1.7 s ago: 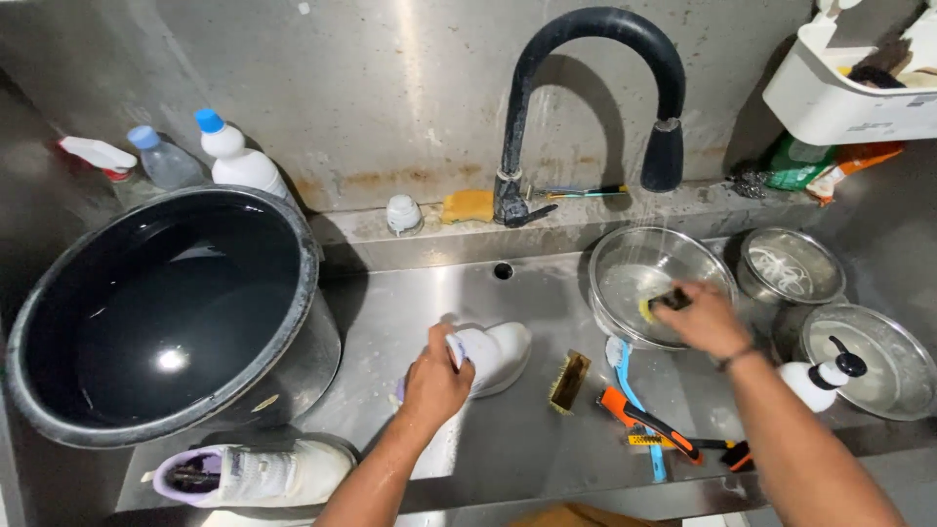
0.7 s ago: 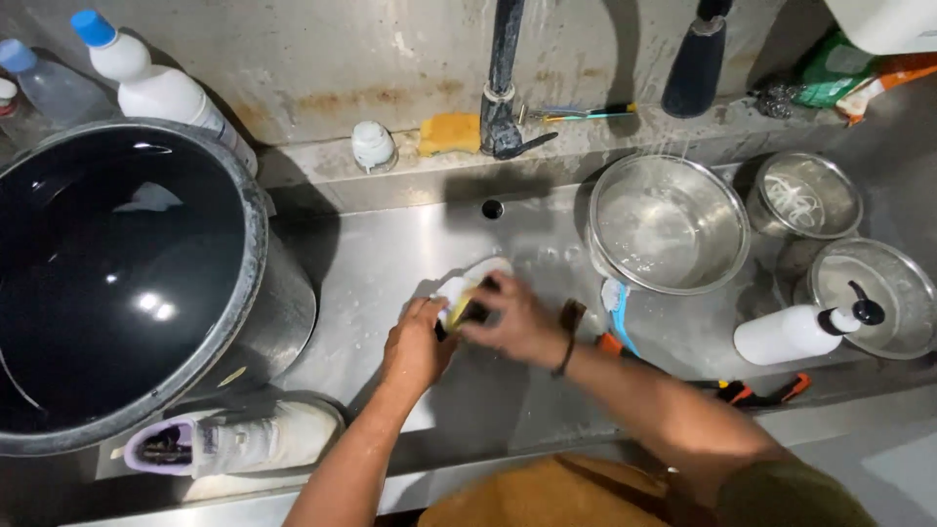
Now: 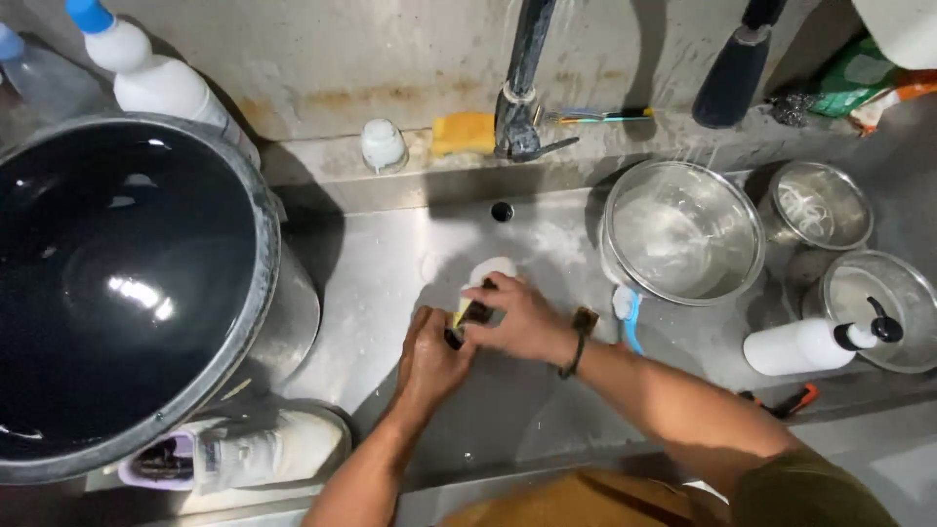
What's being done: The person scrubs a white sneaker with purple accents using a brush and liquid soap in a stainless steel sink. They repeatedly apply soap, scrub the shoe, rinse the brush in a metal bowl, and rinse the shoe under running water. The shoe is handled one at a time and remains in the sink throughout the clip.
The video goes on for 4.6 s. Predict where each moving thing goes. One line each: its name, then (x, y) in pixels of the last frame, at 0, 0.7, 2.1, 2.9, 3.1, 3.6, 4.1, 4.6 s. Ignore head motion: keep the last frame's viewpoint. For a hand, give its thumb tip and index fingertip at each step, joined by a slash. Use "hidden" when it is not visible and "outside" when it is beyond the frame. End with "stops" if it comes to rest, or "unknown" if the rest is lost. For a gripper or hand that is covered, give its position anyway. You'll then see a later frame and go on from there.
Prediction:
white sneaker with purple accents: (471, 300) (459, 315) (476, 302) (474, 307) (457, 312) (465, 342) (462, 343) (457, 361)
scrub brush with yellow bristles: (474, 307) (470, 283) (508, 272) (499, 267) (466, 288) (658, 255) (518, 264) (508, 262)
left hand: (478, 332)/(454, 320) (472, 328)/(442, 290) (471, 336)/(457, 290) (477, 333)/(456, 287) (479, 339)/(453, 289) (483, 291)/(471, 265) (471, 332)/(458, 270) (471, 341)/(435, 254)
right hand: (470, 311)/(467, 291) (462, 289)/(468, 269) (493, 293)/(493, 259) (475, 282)/(480, 257) (465, 316)/(467, 281) (648, 248)/(665, 233) (504, 287)/(508, 257) (481, 277)/(486, 256)

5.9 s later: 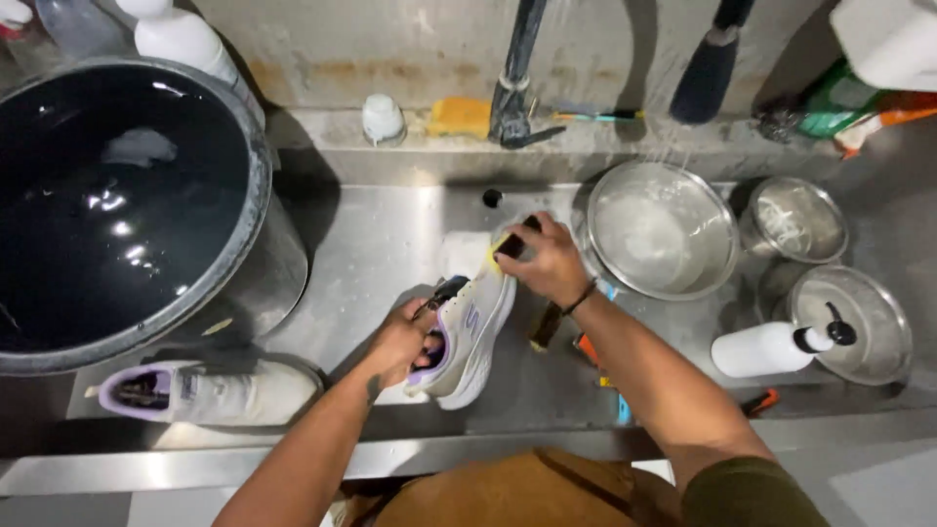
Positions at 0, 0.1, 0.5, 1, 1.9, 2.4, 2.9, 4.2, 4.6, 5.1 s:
white sneaker with purple accents: (468, 329) (458, 332) (461, 316) (461, 306) (401, 257) (446, 307) (432, 302) (440, 313) (426, 305) (447, 294)
scrub brush with yellow bristles: (512, 244) (460, 303) (484, 244) (477, 258) (540, 267) (648, 226) (475, 255) (487, 242) (637, 241) (538, 246)
black plastic shoe tree: (441, 297) (435, 300) (439, 289) (435, 278) (392, 289) (482, 303) (464, 314) (480, 307) (481, 303) (483, 311)
left hand: (432, 310)/(439, 306) (430, 311)/(438, 310) (426, 305)/(435, 303) (418, 289)/(427, 291) (397, 296)/(410, 301) (449, 322)/(438, 264) (441, 342)/(421, 275) (440, 353)/(430, 279) (466, 281)/(460, 232) (457, 267)/(467, 231)
right hand: (478, 278)/(478, 249) (451, 311)/(445, 280) (457, 294)/(452, 266) (460, 317)/(455, 262) (512, 300)/(526, 262) (627, 237)/(648, 213) (465, 289)/(476, 245) (478, 265)/(490, 234) (623, 240)/(645, 231) (520, 257)/(530, 234)

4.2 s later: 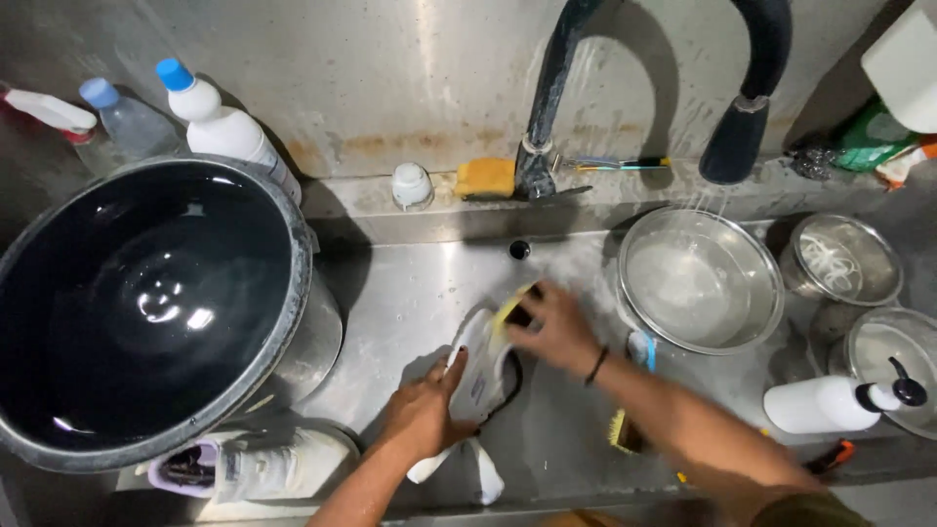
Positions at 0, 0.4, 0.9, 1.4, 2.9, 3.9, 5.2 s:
white sneaker with purple accents: (474, 384) (459, 371) (481, 368) (480, 376) (449, 397) (442, 415) (464, 379)
scrub brush with yellow bristles: (517, 306) (672, 295) (570, 313) (549, 355) (498, 359) (471, 388) (545, 311)
black plastic shoe tree: (514, 376) (515, 367) (518, 384) (511, 402) (475, 432) (469, 455) (475, 441)
left hand: (476, 427)/(462, 348) (498, 344)/(490, 296) (489, 338)/(498, 303) (476, 349)/(486, 323) (431, 436)/(419, 352) (420, 473)/(414, 383) (440, 467)/(433, 388)
right hand: (510, 331)/(519, 297) (657, 296)/(679, 283) (553, 326)/(562, 301) (537, 367)/(542, 336) (503, 376)/(509, 343) (486, 381)/(484, 356) (513, 340)/(521, 329)

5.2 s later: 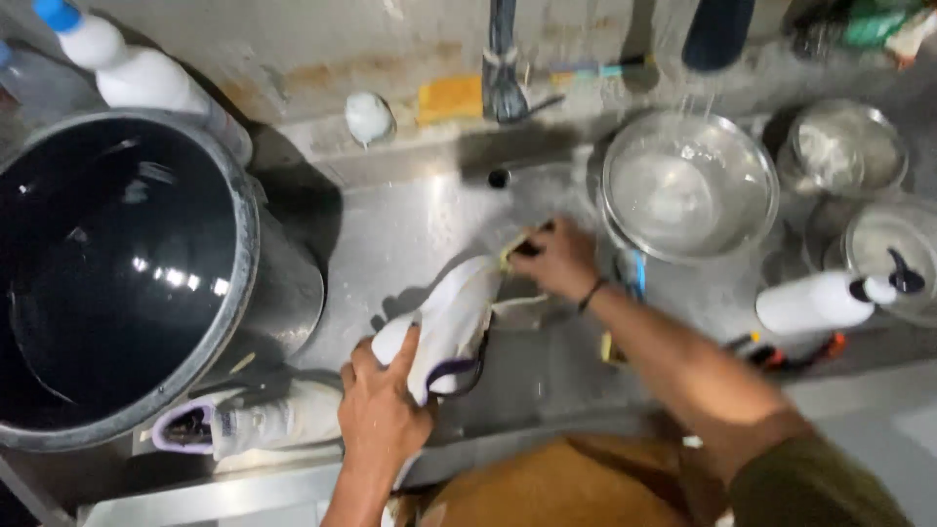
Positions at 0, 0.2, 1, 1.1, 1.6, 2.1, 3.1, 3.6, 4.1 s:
white sneaker with purple accents: (445, 322) (437, 341) (475, 317) (486, 307) (485, 289) (476, 299) (457, 316) stops
scrub brush with yellow bristles: (523, 244) (471, 315) (661, 211) (630, 198) (516, 242) (487, 308) (493, 278) (526, 227) (483, 268)
black plastic shoe tree: (461, 381) (463, 395) (484, 367) (501, 351) (518, 330) (495, 355) (473, 365) (454, 386) (452, 383)
left hand: (430, 408)/(414, 335) (429, 413)/(416, 340) (440, 392)/(448, 329) (443, 381)/(461, 326) (470, 375)/(477, 308) (444, 373)/(465, 315) (459, 357)/(444, 287) (434, 367)/(418, 289) (432, 365)/(417, 286)
right hand: (491, 278)/(500, 266) (465, 334)/(463, 302) (647, 220)/(674, 192) (605, 221)/(625, 188) (506, 316)/(501, 252) (490, 341)/(483, 285) (490, 305)/(498, 272) (494, 256)/(512, 233) (475, 297)/(485, 266)

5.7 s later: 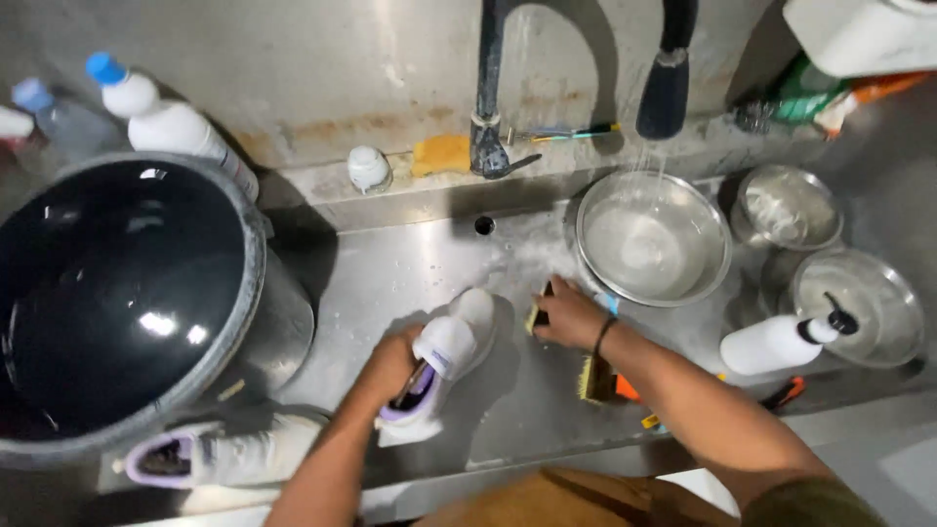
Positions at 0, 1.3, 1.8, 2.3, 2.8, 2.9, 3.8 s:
white sneaker with purple accents: (442, 359) (453, 346) (470, 338) (446, 349) (445, 343) (407, 373) (490, 330)
scrub brush with yellow bristles: (540, 309) (568, 332) stops
black plastic shoe tree: (411, 385) (452, 333) (448, 342) (444, 350) (442, 340) (425, 355) (602, 249)
left hand: (429, 351)/(431, 334) (450, 356)/(454, 330) (475, 331)/(487, 295) (397, 428)/(390, 369) (399, 427)/(387, 345) (388, 420)/(374, 339) (504, 355)/(481, 313)

